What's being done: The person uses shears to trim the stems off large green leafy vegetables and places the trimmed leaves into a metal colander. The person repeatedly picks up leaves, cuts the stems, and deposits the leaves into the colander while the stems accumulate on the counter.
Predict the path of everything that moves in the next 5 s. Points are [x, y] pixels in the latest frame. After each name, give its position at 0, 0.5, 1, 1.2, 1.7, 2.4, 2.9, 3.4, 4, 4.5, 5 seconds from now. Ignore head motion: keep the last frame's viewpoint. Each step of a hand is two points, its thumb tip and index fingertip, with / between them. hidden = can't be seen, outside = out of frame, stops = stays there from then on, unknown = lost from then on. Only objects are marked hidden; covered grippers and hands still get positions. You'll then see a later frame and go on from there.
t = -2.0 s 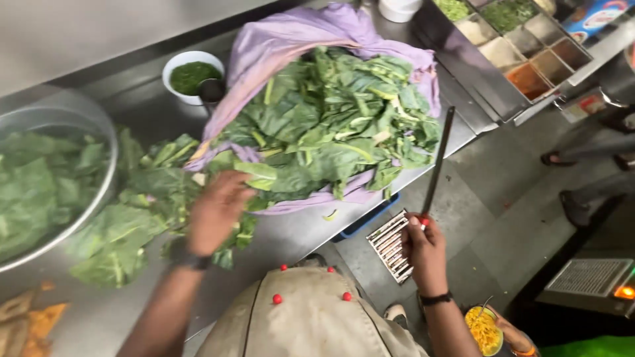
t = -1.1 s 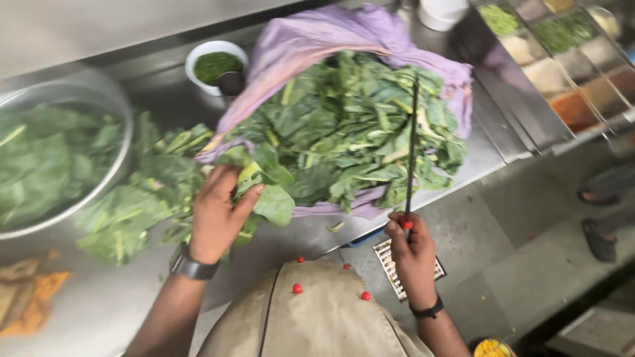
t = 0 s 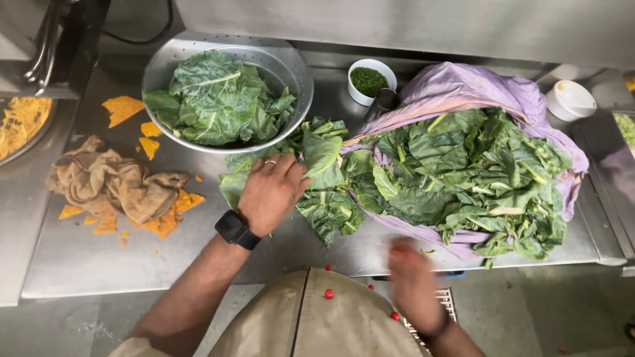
long knife with red handle: [382, 200] [384, 232] [545, 261] [553, 254] [566, 244] [422, 217] [399, 219] [382, 220] [437, 228] [470, 243] [458, 213]
large green leaf: [313, 159] [228, 62] [239, 85] [239, 85] [239, 85] [239, 85] [239, 85] hidden hidden hidden hidden
broad veined green leaf: hidden hidden [461, 142] [469, 143] [417, 156] [347, 173] [362, 172] [254, 107] [208, 87] [200, 104] [200, 104]
pile of leaf scraps and stems: [294, 165] [294, 165] [294, 165] [294, 165] [294, 165] [294, 165] [294, 165] [294, 165] [294, 165] [292, 182] [299, 190]
left hand: [304, 182]/[297, 174] [235, 86]/[230, 62] [391, 156]/[396, 142] [446, 174]/[472, 148] [367, 173]/[395, 153] [345, 196]/[337, 183] [341, 177]/[337, 165] [240, 111]/[230, 104] [218, 112]/[199, 80] [329, 170]/[332, 150] [278, 173]/[274, 177]
right hand: [393, 256]/[392, 253] [393, 278]/[395, 278] [506, 290]/[494, 291] [519, 292]/[510, 289] [532, 283]/[522, 280] [434, 268]/[430, 261] [481, 262]/[478, 252] [395, 270]/[401, 267] [425, 277]/[424, 280] [455, 293]/[451, 292] [453, 266]/[448, 264]

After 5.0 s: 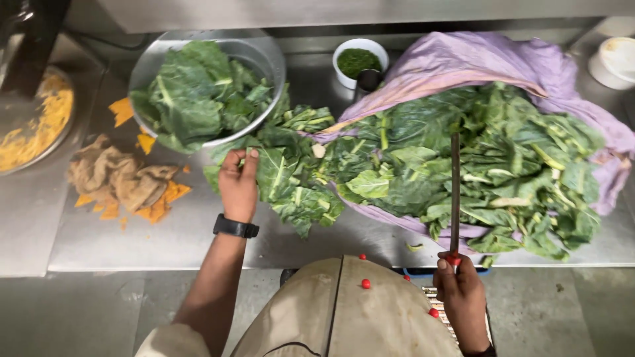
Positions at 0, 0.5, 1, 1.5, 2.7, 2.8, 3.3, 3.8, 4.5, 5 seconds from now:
long knife with red handle: [455, 203] [407, 187] [466, 219] [504, 262] [364, 105] [404, 109] [384, 244] [421, 235] [466, 223] [496, 239]
green leaf with pale stem: hidden hidden hidden [405, 133] [331, 175] [335, 177] [290, 177] [282, 168] [202, 76] [202, 76]
long dark green leaf: [422, 121] [422, 121] [422, 121] [422, 121] [422, 121] [422, 121] [422, 121] [422, 121] [422, 121] [417, 190]
pile of leaf scraps and stems: [283, 174] [263, 162] [258, 153] [252, 157] stops
left hand: [255, 156]/[253, 160] [232, 184]/[215, 166] [272, 178]/[279, 157] [402, 137]/[413, 130] [314, 188]/[298, 148] [314, 215]/[286, 164] [282, 168]/[277, 160] [258, 146]/[248, 138] [353, 172]/[368, 156] [419, 150]/[408, 140]
right hand: [441, 264]/[439, 260] [405, 245]/[406, 241] [439, 279]/[438, 276] [472, 316]/[471, 311] [319, 192]/[336, 188] [330, 187]/[347, 188] [376, 253]/[384, 249] [381, 265]/[386, 265] [437, 276]/[431, 280] [471, 292]/[465, 294]

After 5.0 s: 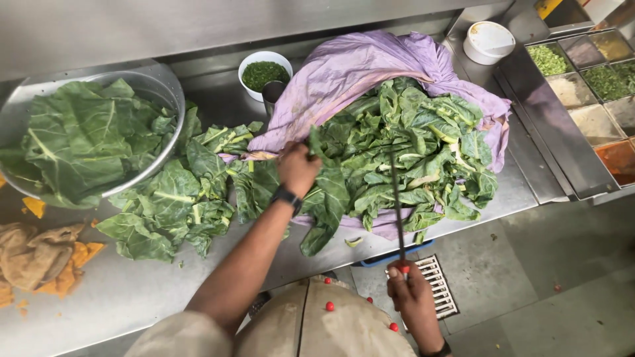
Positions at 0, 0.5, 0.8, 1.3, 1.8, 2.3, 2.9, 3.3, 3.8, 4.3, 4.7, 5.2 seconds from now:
long knife with red handle: [399, 216] [415, 85] [308, 121] [449, 322] [314, 240] [358, 231] [364, 207] [355, 201] [352, 208] [287, 142] [210, 117] [260, 191]
long dark green leaf: [325, 193] [298, 194] [258, 235] [213, 185] outside [38, 135] stops
wide green leaf with stalk: hidden hidden hidden hidden [263, 196] [286, 191] [275, 192] [271, 198] [231, 210] [212, 233] [172, 231] [189, 199]
left hand: [318, 156]/[307, 149] [261, 189]/[264, 170] [245, 252]/[243, 232] [190, 207]/[176, 205] [72, 131]/[41, 110] [273, 213]/[287, 194] [264, 202]/[256, 174] [254, 205]/[237, 193] [181, 209]/[178, 205] [192, 219]/[191, 216] [168, 252]/[167, 205] [165, 213]/[148, 205]
right hand: [392, 270]/[389, 273] [339, 207]/[344, 197] [291, 222]/[291, 211] [346, 290]/[333, 278] [329, 291]/[335, 289] [352, 289]/[353, 291] [361, 263]/[361, 262] [355, 257]/[354, 256] [349, 264]/[349, 263] [258, 234]/[274, 214] [184, 209]/[194, 195] [265, 254]/[269, 244]

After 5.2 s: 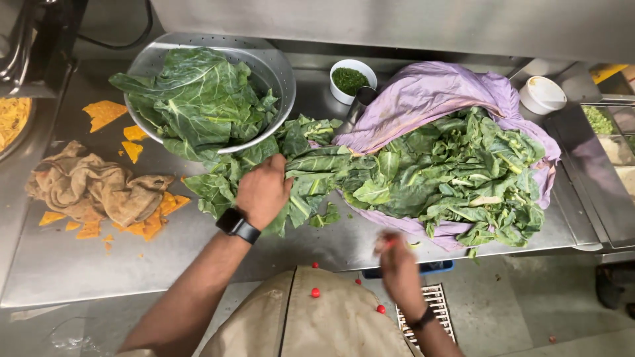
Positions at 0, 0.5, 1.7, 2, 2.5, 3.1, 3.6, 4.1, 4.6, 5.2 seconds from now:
long knife with red handle: [381, 176] [367, 217] [502, 224] [506, 225] [513, 209] [523, 190] [463, 210] [626, 305] [399, 231] [413, 208]
wide green leaf with stalk: [313, 171] [340, 163] [204, 108] [204, 108] [204, 108] [204, 108] [204, 108] [204, 108] hidden hidden
long grey-green leaf: hidden hidden hidden [406, 200] [402, 202] [337, 190] [364, 190] [393, 155] [236, 99] [190, 93]
left hand: [291, 179]/[280, 168] [308, 162]/[299, 150] [339, 183]/[340, 161] [362, 186]/[367, 170] [380, 200]/[392, 172] [299, 187]/[290, 157] [352, 191]/[345, 179] [369, 161]/[372, 151] [212, 82]/[205, 80] [227, 127]/[202, 111]
right hand: [384, 230]/[384, 223] [376, 251]/[380, 249] [467, 269]/[460, 266] [478, 277]/[472, 272] [491, 258]/[483, 255] [500, 241]/[493, 238] [462, 257]/[456, 255] [470, 238]/[468, 234] [400, 269]/[402, 264] [407, 260]/[406, 258]

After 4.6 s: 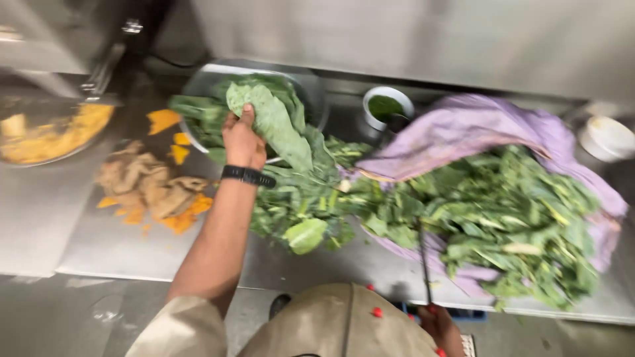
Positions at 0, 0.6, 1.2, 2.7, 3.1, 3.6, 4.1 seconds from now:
long knife with red handle: [425, 268] [440, 245] [500, 274] [472, 241] [443, 250] [411, 261] [430, 224]
long grey-green leaf: [273, 121] [236, 113] [234, 127] stops
round bright green leaf: hidden hidden hidden [326, 214] [329, 198] [243, 181] [216, 190]
left hand: [252, 105]/[247, 103] [262, 145]/[243, 129] [393, 235]/[406, 220] [303, 218]/[290, 203] [323, 212]/[314, 205] [245, 190]/[234, 172] [291, 190]/[287, 183]
right hand: [421, 309]/[423, 305] [427, 301]/[426, 299] [479, 329]/[475, 326] [462, 299]/[457, 295] [485, 287]/[476, 276] [409, 306]/[410, 312] [410, 277]/[408, 281]

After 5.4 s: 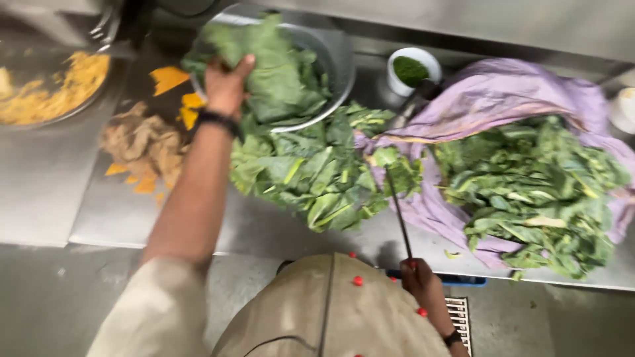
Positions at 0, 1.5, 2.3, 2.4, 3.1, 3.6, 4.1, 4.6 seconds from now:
long knife with red handle: [401, 223] [413, 217] [474, 232] [507, 241] [622, 313] [620, 329] outside [612, 232]
large green leaf: [266, 69] [279, 67] hidden hidden hidden hidden hidden hidden
small pale green leaf: hidden [285, 133] [240, 93] stops
pile of leaf scraps and stems: [317, 178] [317, 178] [323, 160] [332, 166] [351, 156] [369, 140] stops
green leaf with thick stalk: hidden hidden hidden hidden hidden hidden [608, 168] [410, 153]
left hand: [235, 48]/[222, 39] [301, 130]/[292, 124] [333, 191]/[310, 164] [337, 189]/[319, 166] [395, 178]/[399, 165] [631, 226]/outside [584, 178]/[601, 157] [392, 160]/[388, 154]
right hand: [407, 268]/[408, 268] [423, 260]/[426, 256] [482, 286]/[483, 283] [499, 291]/[498, 289] [567, 347]/[557, 344] outside outside [586, 287]/[577, 286]

